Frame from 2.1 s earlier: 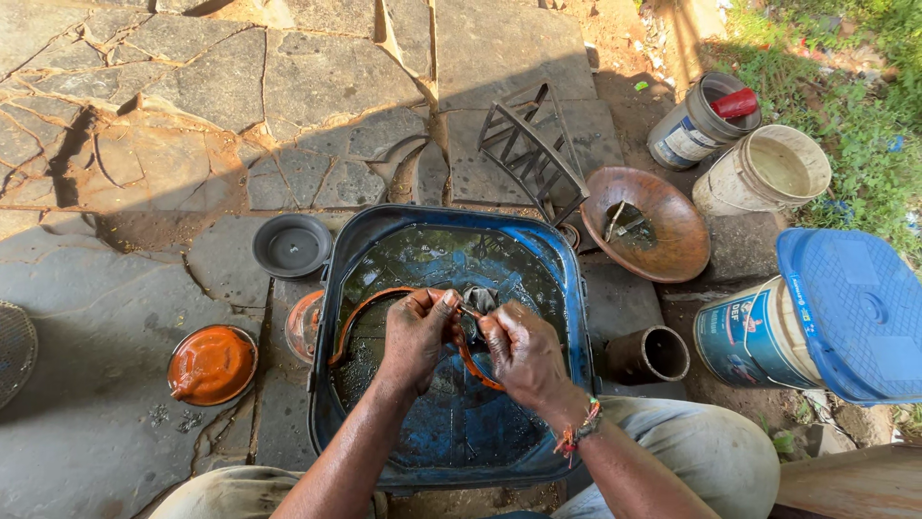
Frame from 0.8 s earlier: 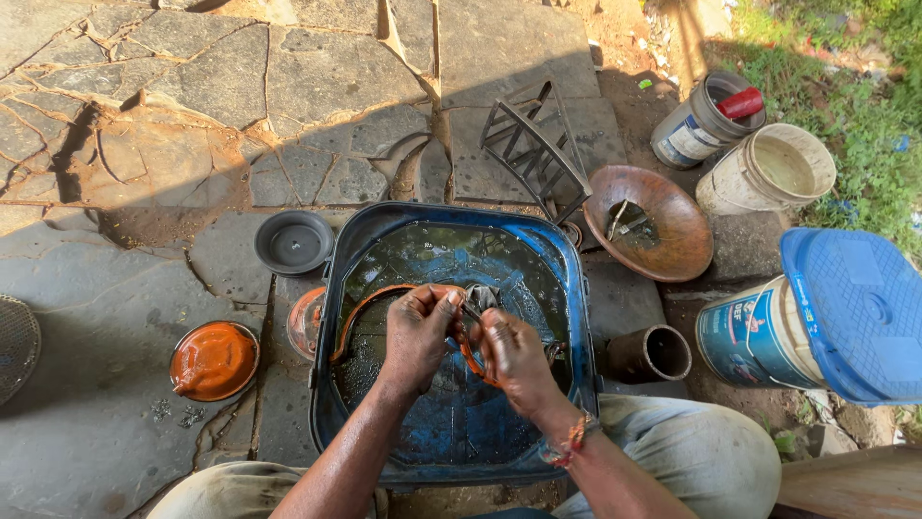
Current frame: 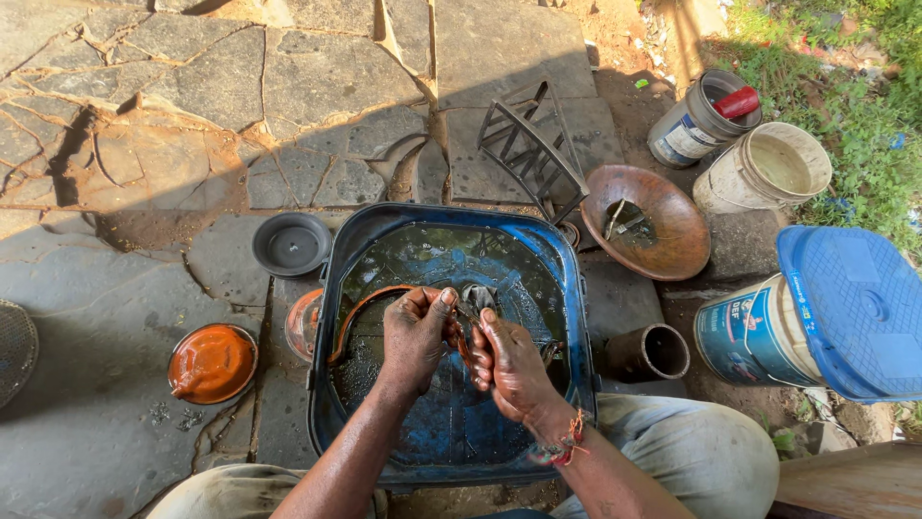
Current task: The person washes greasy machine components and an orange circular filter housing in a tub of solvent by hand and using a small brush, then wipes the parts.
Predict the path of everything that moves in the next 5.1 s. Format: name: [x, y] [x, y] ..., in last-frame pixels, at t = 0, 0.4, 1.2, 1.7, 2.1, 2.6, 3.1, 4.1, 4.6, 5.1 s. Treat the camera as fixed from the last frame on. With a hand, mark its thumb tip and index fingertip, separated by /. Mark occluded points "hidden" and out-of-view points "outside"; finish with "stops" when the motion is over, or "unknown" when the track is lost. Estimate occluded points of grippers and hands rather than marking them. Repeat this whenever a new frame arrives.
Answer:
small dark metal bolt: [467, 313] [471, 314] [478, 339] [484, 351] [487, 339] [479, 341] [479, 341] [471, 344] [486, 341] [487, 338]
left hand: [452, 293]/[453, 304] [459, 298]/[459, 311] [459, 344]/[461, 339] [476, 357]/[480, 356] [472, 342]/[465, 340] [453, 357]/[471, 328] [457, 336]/[464, 320] [451, 359]/[448, 355] [466, 342]/[465, 328] [473, 344]/[465, 341]
right hand: [482, 315]/[477, 347] [479, 319]/[484, 338] [487, 345]/[501, 342] [498, 363]/[502, 347] [499, 335]/[515, 364] [488, 353]/[493, 344] [490, 329]/[494, 352] [488, 354]/[496, 332] [500, 325]/[505, 347] [495, 337]/[514, 358]

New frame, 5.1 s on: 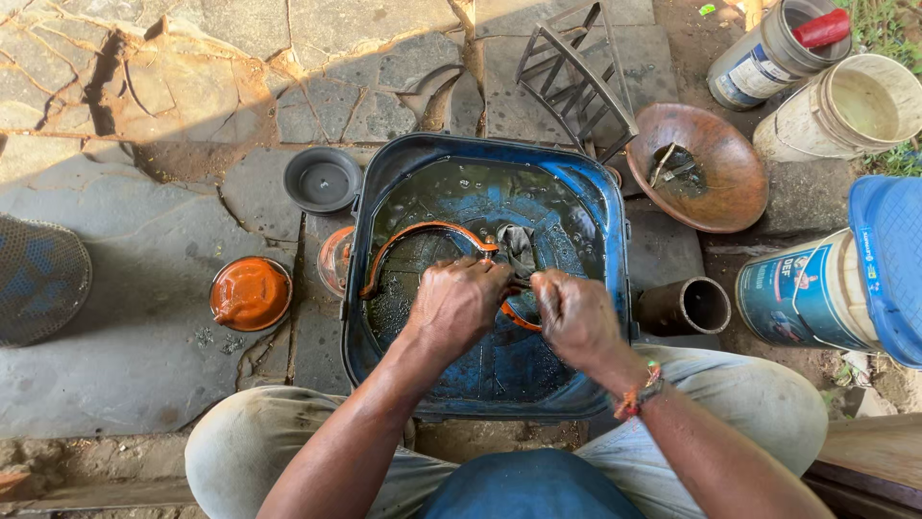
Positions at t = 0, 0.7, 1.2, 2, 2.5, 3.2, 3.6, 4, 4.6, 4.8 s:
small dark metal bolt: [520, 283] [520, 280] [520, 281] [522, 290] [523, 288] [521, 284] [521, 281] [520, 292] [510, 254] [466, 238]
left hand: [506, 288]/[497, 284] [501, 281]/[498, 278] [506, 280]/[503, 274] [503, 277]/[504, 280] [512, 292]/[502, 288] [509, 289]/[500, 275] [496, 276]/[507, 267] [504, 300]/[507, 291] [505, 264]/[508, 251] [467, 236]/[473, 217]
right hand: [528, 282]/[546, 305] [528, 271]/[538, 308] [536, 277]/[545, 302] [537, 281]/[537, 314] [529, 283]/[541, 311] [531, 270]/[537, 302] [525, 286]/[536, 309] [529, 286]/[551, 297] [543, 252]/[538, 245] [520, 271]/[512, 257]

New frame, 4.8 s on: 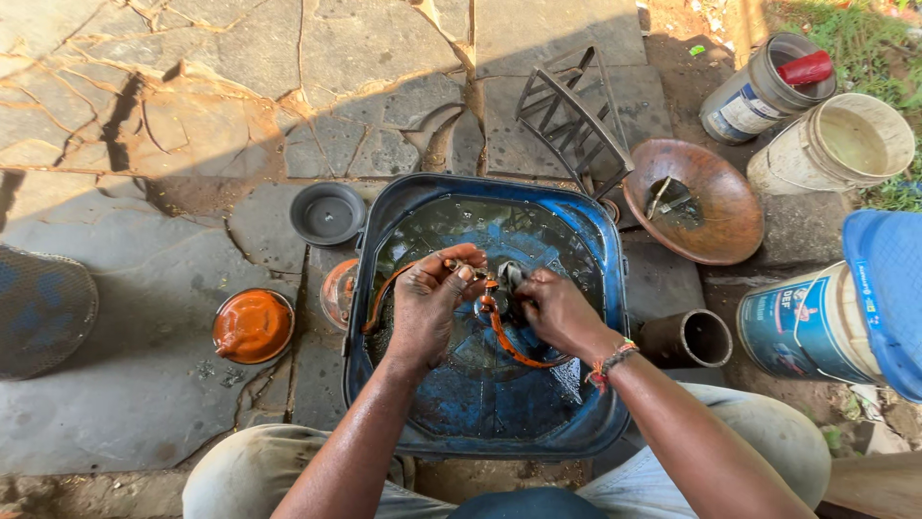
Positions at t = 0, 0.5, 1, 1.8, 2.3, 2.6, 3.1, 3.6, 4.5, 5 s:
small dark metal bolt: [470, 272] [486, 276] [511, 285] [521, 295] [516, 289] [511, 281] [512, 285] [521, 288] [499, 296] [525, 316]
small grey rag: [511, 278] [525, 245] [541, 281] [550, 304] [542, 299] [531, 294] [530, 311] [538, 314] [512, 317] [545, 320]
left hand: [471, 271]/[477, 251] [496, 283]/[493, 267] [497, 297]/[501, 286] [504, 278]/[516, 287] [499, 275]/[508, 309] [492, 271]/[498, 299] [516, 285]/[508, 294] [519, 289]/[510, 306] [491, 286]/[501, 313] [532, 325]/[520, 322]
right hand: [524, 302]/[515, 288] [522, 245]/[523, 214] [542, 283]/[530, 267] [544, 295]/[542, 291] [545, 293]/[543, 272] [538, 299]/[530, 280] [536, 306]/[516, 272] [547, 298]/[521, 278] [522, 312]/[505, 288] [535, 318]/[528, 318]

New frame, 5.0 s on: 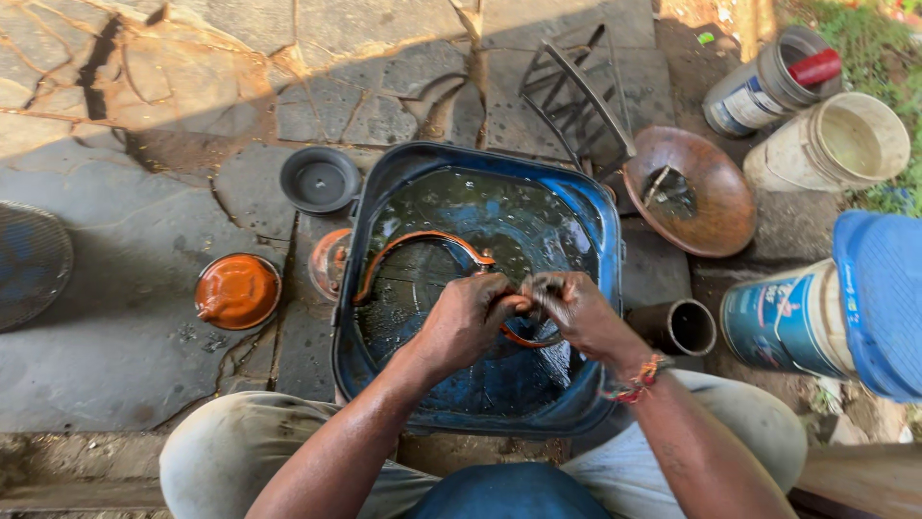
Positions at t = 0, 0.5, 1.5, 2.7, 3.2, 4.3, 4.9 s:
small dark metal bolt: [516, 294] [497, 274] [515, 272] [511, 265] [533, 278] [529, 286] [517, 280]
small grey rag: [543, 293] [573, 248] [536, 271] stops
left hand: [523, 302]/[511, 299] [488, 283]/[486, 277] [516, 290]/[522, 282] [520, 270]/[518, 272] [522, 288]/[520, 280] [520, 278]/[510, 297] [504, 267]/[499, 290]
right hand: [525, 297]/[517, 297] [538, 249]/[532, 260] [525, 277]/[520, 259] [515, 250]/[502, 248] [541, 306]/[529, 302] [539, 297]/[533, 283] [521, 288]/[520, 307]

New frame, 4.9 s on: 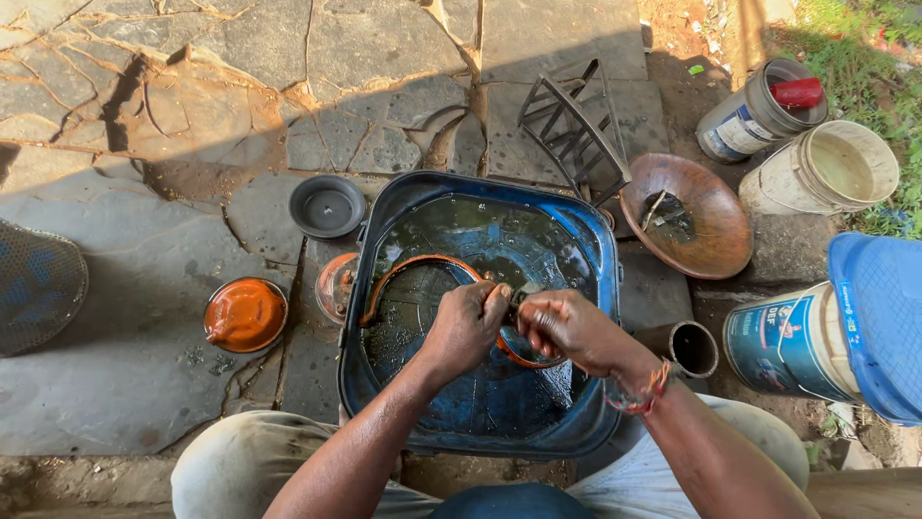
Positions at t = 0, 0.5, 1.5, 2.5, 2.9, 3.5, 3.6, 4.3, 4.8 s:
small dark metal bolt: [516, 301] [506, 304] [508, 302] [510, 302] [511, 286] [507, 294] [505, 292] [497, 294] [500, 299]
left hand: [503, 288]/[499, 311] [499, 280]/[491, 312] [496, 276]/[493, 308] [504, 290]/[494, 295] [503, 287]/[497, 280] [489, 280]/[486, 299] [492, 279]/[485, 296] [485, 275]/[471, 293] [496, 303]/[485, 294]
right hand: [520, 309]/[520, 328] [523, 298]/[520, 317] [516, 313]/[517, 301] [515, 314]/[518, 309] [518, 306]/[520, 294] [530, 279]/[517, 302] [525, 284]/[520, 317] [498, 310]/[499, 298] [510, 314]/[527, 337]

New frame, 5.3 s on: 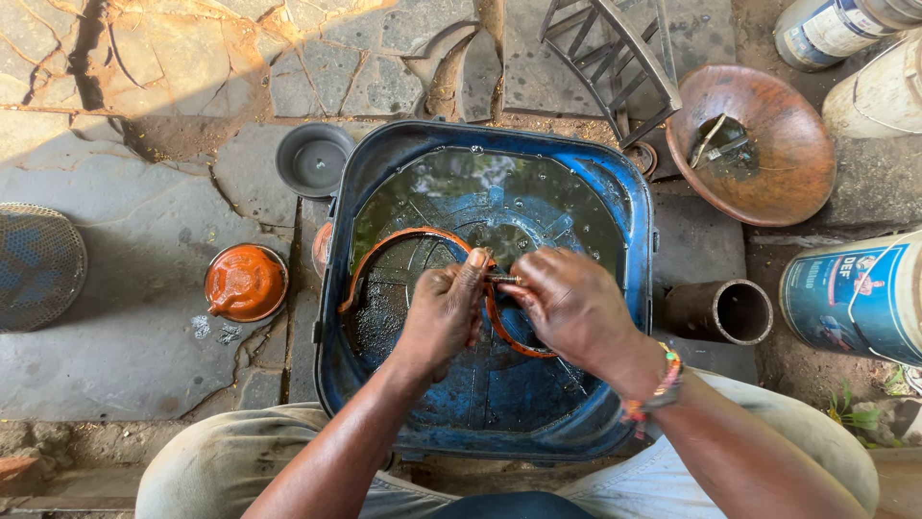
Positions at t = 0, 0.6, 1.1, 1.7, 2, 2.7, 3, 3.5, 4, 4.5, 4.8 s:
small dark metal bolt: [503, 278] [507, 281] [502, 274] [497, 279] [506, 287] [503, 269] [514, 287] [507, 280] [501, 287] [518, 302] [511, 282]
left hand: [482, 254]/[482, 298] [499, 256]/[486, 287] [487, 256]/[476, 283] [481, 250]/[483, 279] [503, 278]/[478, 289] [481, 247]/[477, 283] [500, 273]/[482, 285] [489, 260]/[484, 292] [480, 263]/[478, 304] [516, 293]/[490, 307] [494, 265]/[496, 306]
right hand: [506, 294]/[520, 281] [506, 298]/[519, 296] [512, 285]/[518, 272] [503, 299]/[527, 291] [507, 306]/[495, 298] [511, 290]/[514, 271] [517, 304]/[501, 290] [528, 278]/[519, 295] [513, 309]/[526, 295] [522, 318]/[514, 303] [525, 287]/[533, 279]

